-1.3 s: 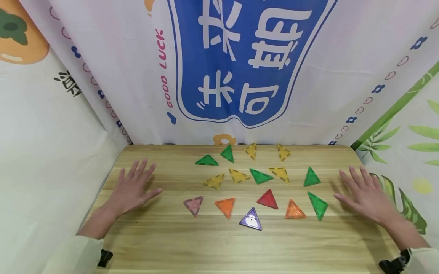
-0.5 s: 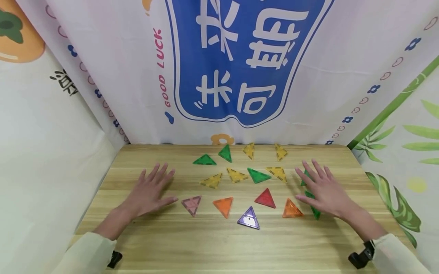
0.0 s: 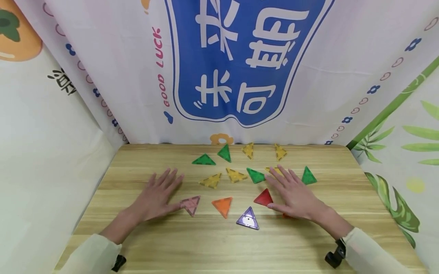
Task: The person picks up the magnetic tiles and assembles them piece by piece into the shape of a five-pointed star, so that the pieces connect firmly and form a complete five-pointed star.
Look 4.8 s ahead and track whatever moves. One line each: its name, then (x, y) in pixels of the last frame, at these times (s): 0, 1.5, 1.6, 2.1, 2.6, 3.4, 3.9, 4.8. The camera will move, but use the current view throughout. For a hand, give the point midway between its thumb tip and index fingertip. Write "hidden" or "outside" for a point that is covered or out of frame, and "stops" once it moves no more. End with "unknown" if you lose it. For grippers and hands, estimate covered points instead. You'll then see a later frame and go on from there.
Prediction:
pink triangle tile: (191, 204) (195, 203) (197, 204) (200, 203) (202, 204) (205, 204) (207, 205) (214, 199)
orange triangle tile: (223, 205) (221, 206) (220, 206) (212, 205) (214, 206) (213, 211) (213, 213) (211, 214)
purple triangle tile: (248, 219) (248, 219) (248, 219) (248, 219) (249, 217) (248, 217) (235, 214) (221, 224)
left hand: (177, 189) (194, 206) (195, 206) (200, 206) (203, 206) (202, 207) (204, 207) (210, 213)
right hand: (260, 190) (215, 208) (213, 208) (208, 209) (229, 209) (242, 216) (227, 213) (234, 214)

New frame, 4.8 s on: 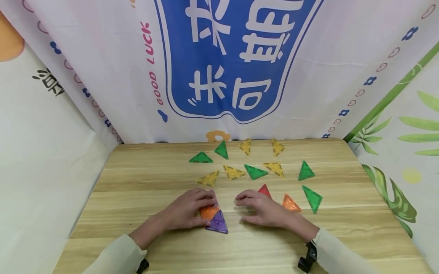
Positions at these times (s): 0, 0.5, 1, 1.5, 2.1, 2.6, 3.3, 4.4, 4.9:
red triangle tile: (264, 192) (263, 196) (257, 196) (234, 198) (227, 200) stops
orange triangle tile: (291, 204) (291, 204) (291, 204) (291, 204) (291, 204) (291, 204) (287, 206) (229, 225) (227, 226)
right hand: (232, 212) (257, 198) (252, 198) (228, 202) (227, 198) (265, 199) (275, 205) (220, 225) (223, 215)

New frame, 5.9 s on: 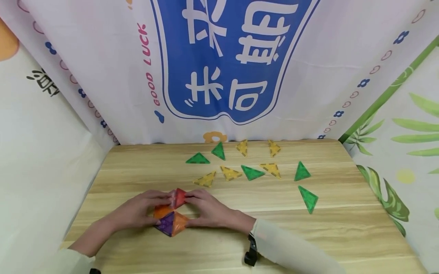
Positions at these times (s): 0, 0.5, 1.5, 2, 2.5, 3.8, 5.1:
pink triangle tile: (171, 198) (155, 195) (139, 193) (137, 194) hidden hidden hidden
orange triangle tile: (163, 212) (145, 207) (129, 205) (130, 202) hidden (126, 204) (126, 204)
purple triangle tile: (166, 225) (146, 220) (130, 218) (129, 218) (124, 216) stops
red triangle tile: (180, 198) (162, 194) (147, 194) stops
orange triangle tile: (179, 223) (159, 220) (143, 218) stops
green triangle tile: (198, 159) (198, 159) (198, 159) (198, 159) (198, 159) (199, 160) (186, 177)
yellow triangle tile: (230, 174) (230, 174) (230, 174) (230, 174) (230, 174) (227, 173) (215, 202)
left hand: (161, 211) (144, 207) (130, 206) (135, 200) (161, 183) (194, 159) (182, 179)
right hand: (178, 211) (159, 209) (144, 207) (157, 204) (205, 191) (222, 179) (212, 204)

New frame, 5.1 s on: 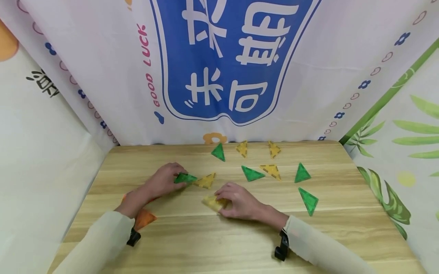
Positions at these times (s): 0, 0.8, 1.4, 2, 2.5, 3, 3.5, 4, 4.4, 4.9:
green triangle tile: (185, 178) (190, 199) (189, 202) (187, 200) stops
yellow triangle tile: (215, 203) (203, 216) (197, 212) (193, 209) stops
green triangle tile: (252, 174) (252, 174) (252, 174) (252, 174) (252, 174) (251, 174) (248, 177) (249, 177) (243, 180) (229, 182)
left hand: (181, 180) (186, 199) (185, 199) (184, 195) (200, 184) (206, 183) (204, 181) (201, 179) stops
right hand: (212, 206) (201, 218) (196, 215) (195, 209) (226, 187) (242, 177) (243, 179) (245, 179) (239, 181) (225, 183)

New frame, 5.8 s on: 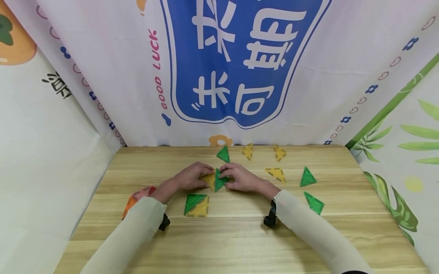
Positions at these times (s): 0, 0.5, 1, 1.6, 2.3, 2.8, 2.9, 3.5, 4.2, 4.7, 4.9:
green triangle tile: (224, 155) (224, 155) (224, 155) (224, 155) (223, 156) (229, 165) (231, 167) (238, 172) (241, 173) stops
yellow triangle tile: (277, 174) (277, 174) (275, 172) (274, 172) (274, 173) (270, 175) (267, 176) (254, 170) (249, 169) stops
left hand: (206, 179) (207, 169) (218, 156) (221, 154) (220, 157) (226, 167) (228, 170) (234, 175) (236, 175) (239, 165) (241, 161)
right hand: (216, 181) (234, 178) (262, 174) (268, 172) (268, 174) (265, 176) (263, 176) (247, 170) (242, 170) (262, 173) (274, 179)

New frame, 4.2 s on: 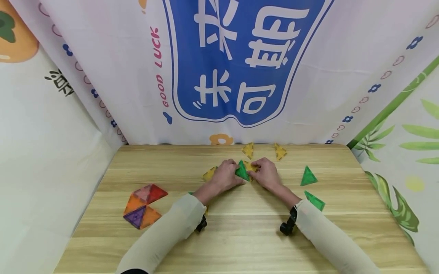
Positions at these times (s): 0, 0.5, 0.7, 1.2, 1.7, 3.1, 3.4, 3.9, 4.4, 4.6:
yellow triangle tile: (248, 151) (248, 151) (248, 151) (249, 150) (250, 151) (262, 171) (265, 188) (269, 202) stops
green triangle tile: (316, 201) (316, 201) (316, 201) (316, 201) (314, 203) (300, 199) (292, 203) (287, 205) (282, 206) (281, 205)
left hand: (236, 174) (240, 164) (242, 160) (244, 153) (245, 153) (256, 173) (258, 191) (262, 207) (263, 208) (266, 203)
right hand: (243, 169) (263, 172) (275, 178) (299, 194) (305, 209) (293, 203) (284, 206) (275, 209) (274, 212) (276, 207)

